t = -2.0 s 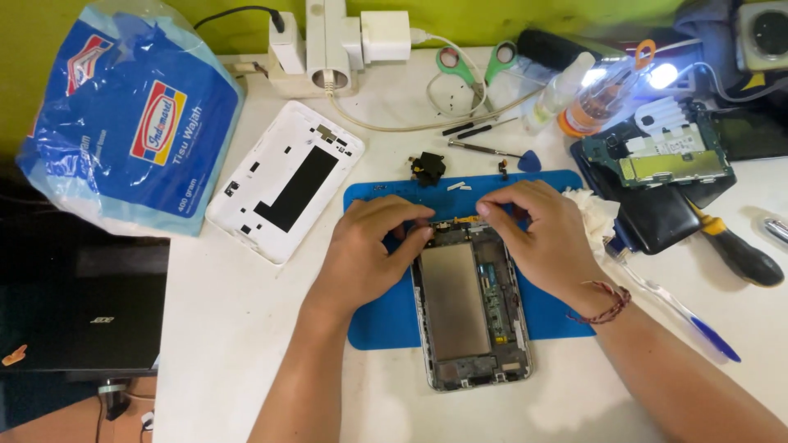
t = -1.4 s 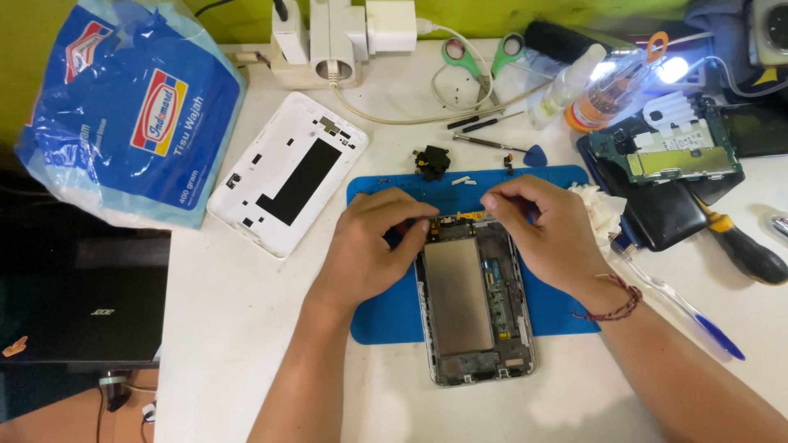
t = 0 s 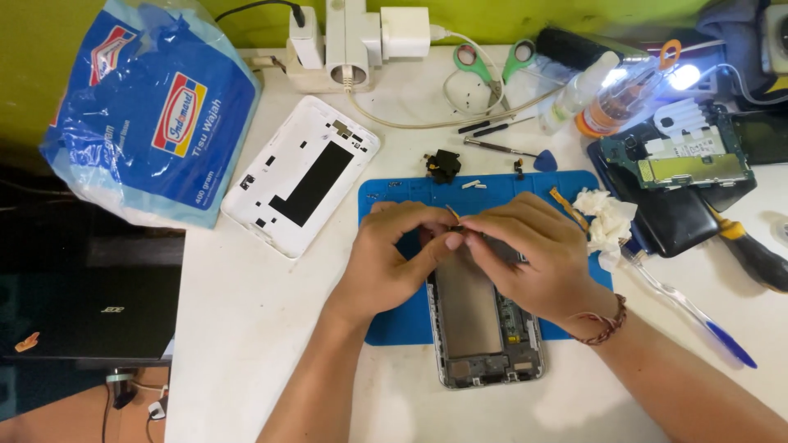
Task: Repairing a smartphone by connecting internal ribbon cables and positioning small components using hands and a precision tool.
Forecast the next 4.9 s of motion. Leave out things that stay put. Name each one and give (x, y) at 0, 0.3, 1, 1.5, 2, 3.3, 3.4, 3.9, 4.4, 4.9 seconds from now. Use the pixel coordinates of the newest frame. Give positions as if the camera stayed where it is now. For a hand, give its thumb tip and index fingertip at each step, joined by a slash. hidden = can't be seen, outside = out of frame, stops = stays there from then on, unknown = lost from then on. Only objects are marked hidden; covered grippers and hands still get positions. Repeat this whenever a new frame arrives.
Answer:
orange flex cable with small connectors: (454, 218) (461, 220) (434, 228) stops
left hand: (463, 233)/(457, 228) (454, 234)/(463, 235) (422, 221)/(415, 239) (428, 225)/(416, 239) (431, 222)/(416, 238) (418, 243)/(424, 229) (416, 245)/(425, 229) (418, 241)/(425, 231) (423, 235)/(428, 228) (425, 233)/(427, 232)
right hand: (466, 230)/(457, 222) (452, 244)/(444, 231) (479, 201)/(467, 200) (471, 208)/(464, 207) (465, 221)/(461, 219) (461, 228)/(457, 227) (461, 227)/(458, 224) (454, 226)/(453, 222) (452, 224)/(453, 219) (454, 219)/(452, 219)

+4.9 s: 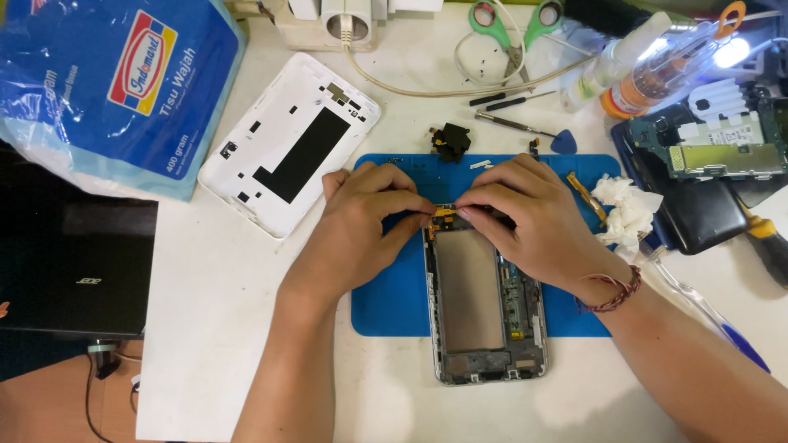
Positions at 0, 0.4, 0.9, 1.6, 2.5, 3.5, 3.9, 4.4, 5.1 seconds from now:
left hand: (429, 217)/(432, 215) (434, 221)/(434, 216) (433, 223)/(439, 220) (436, 222)/(440, 218) (431, 214)/(424, 232) (438, 216)/(431, 239) (444, 220)/(441, 231) (449, 219)/(450, 221) (452, 222)/(452, 229)
right hand: (463, 202)/(460, 202) (473, 203)/(466, 199) (460, 211)/(460, 207) (469, 210)/(465, 201) (470, 209)/(455, 207) (469, 217)/(456, 216) (478, 209)/(463, 214) (481, 204)/(457, 201) (481, 207)/(466, 217)

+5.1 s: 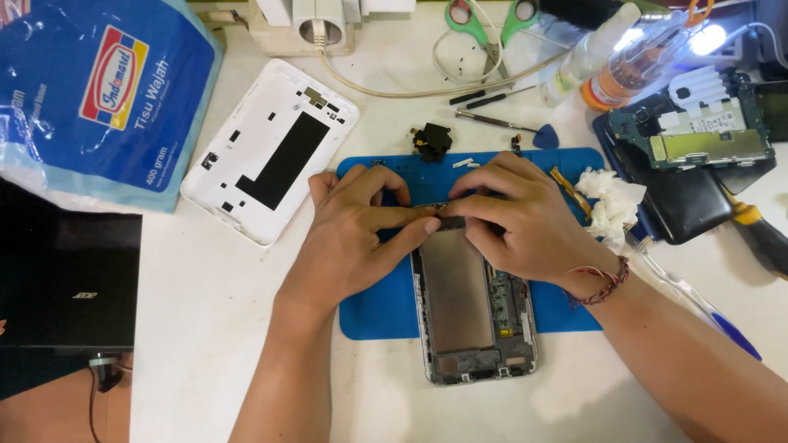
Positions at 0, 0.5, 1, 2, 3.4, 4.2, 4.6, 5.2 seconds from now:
long orange ribbon cable strip: (570, 192) (570, 192) (570, 192) hidden (630, 141) (473, 216) (482, 204) (465, 208)
left hand: (433, 223)/(435, 229) (436, 227)/(428, 209) (408, 203)/(401, 194) (414, 194)/(404, 197) (444, 199)/(411, 219) (477, 228)/(477, 202) (458, 210)/(465, 199) (438, 194)/(449, 180)
right hand: (463, 206)/(449, 216) (456, 208)/(443, 202) (453, 219)/(430, 214) (567, 165)/(527, 171) (654, 139)/(630, 147) (494, 209)/(480, 194) (498, 201)/(484, 189) (477, 235)/(473, 194)

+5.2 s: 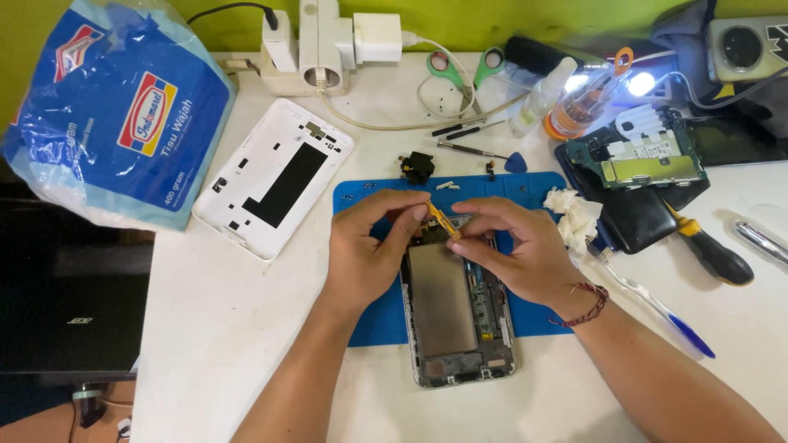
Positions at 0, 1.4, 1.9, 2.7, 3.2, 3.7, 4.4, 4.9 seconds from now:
long orange ribbon cable strip: (443, 220) (442, 221) (435, 225) (467, 233) (522, 188) (479, 218) (472, 230) (466, 218)
left hand: (420, 209)/(429, 197) (430, 219)/(436, 215) (430, 218)/(440, 226) (443, 226)/(452, 217) (435, 217)/(442, 207) (434, 212)/(439, 204) (444, 226)/(448, 225) (435, 216)/(446, 205)
right hand: (456, 245)/(451, 210) (457, 235)/(461, 234) (451, 247)/(448, 232) (468, 234)/(468, 222) (526, 195)/(515, 178) (474, 214)/(473, 210) (474, 233)/(474, 223) (476, 211)/(474, 206)

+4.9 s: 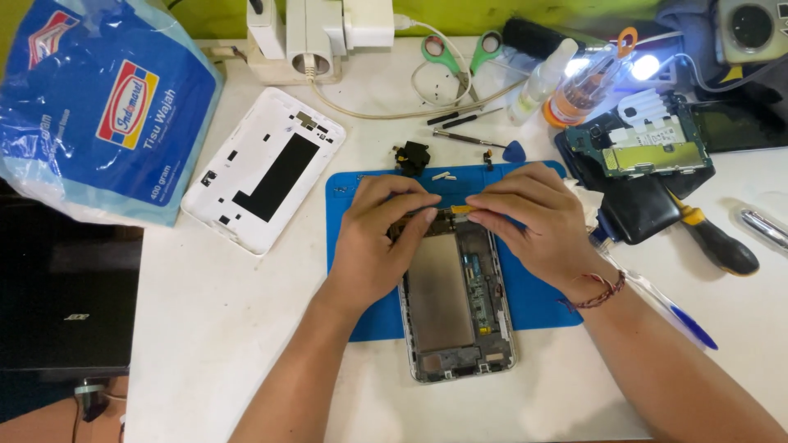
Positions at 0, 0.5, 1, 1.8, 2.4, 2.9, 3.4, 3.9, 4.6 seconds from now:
left hand: (430, 209)/(441, 197) (440, 220)/(443, 212) (418, 202)/(428, 190) (418, 196)/(423, 187) (421, 201)/(428, 191) (436, 225)/(442, 220) (437, 227)/(445, 220) (438, 227)/(443, 222) (444, 230)/(450, 221)
right hand: (473, 203)/(471, 198) (462, 214)/(461, 211) (474, 201)/(469, 195) (473, 205)/(467, 204) (473, 208)/(467, 209) (483, 203)/(466, 202) (485, 201)/(465, 197) (483, 206)/(466, 190) (480, 201)/(471, 184)

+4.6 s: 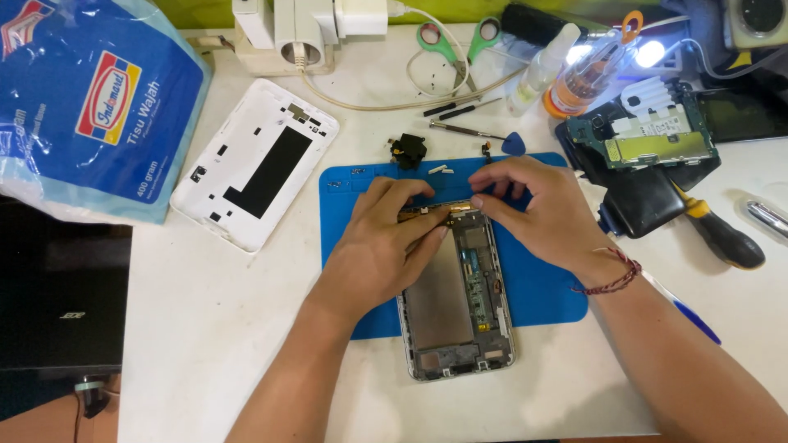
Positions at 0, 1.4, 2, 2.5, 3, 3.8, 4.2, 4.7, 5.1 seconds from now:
long orange ribbon cable strip: (453, 208) (451, 207) (448, 209) (446, 209) (444, 209) stops
left hand: (442, 225)/(448, 216) (470, 237)/(460, 220) (439, 214)/(434, 223) (445, 219)/(439, 221) (446, 217)/(438, 227) (439, 215)/(427, 226) (419, 204)/(431, 212) (410, 198)/(422, 193) (409, 201)/(418, 192)
right hand: (479, 195)/(469, 178) (479, 200)/(470, 182) (467, 194)/(462, 180) (465, 196)/(459, 184) (462, 198)/(456, 188) (457, 207)/(449, 211) (458, 211)/(447, 203) (444, 221)/(434, 213) (461, 201)/(448, 189)

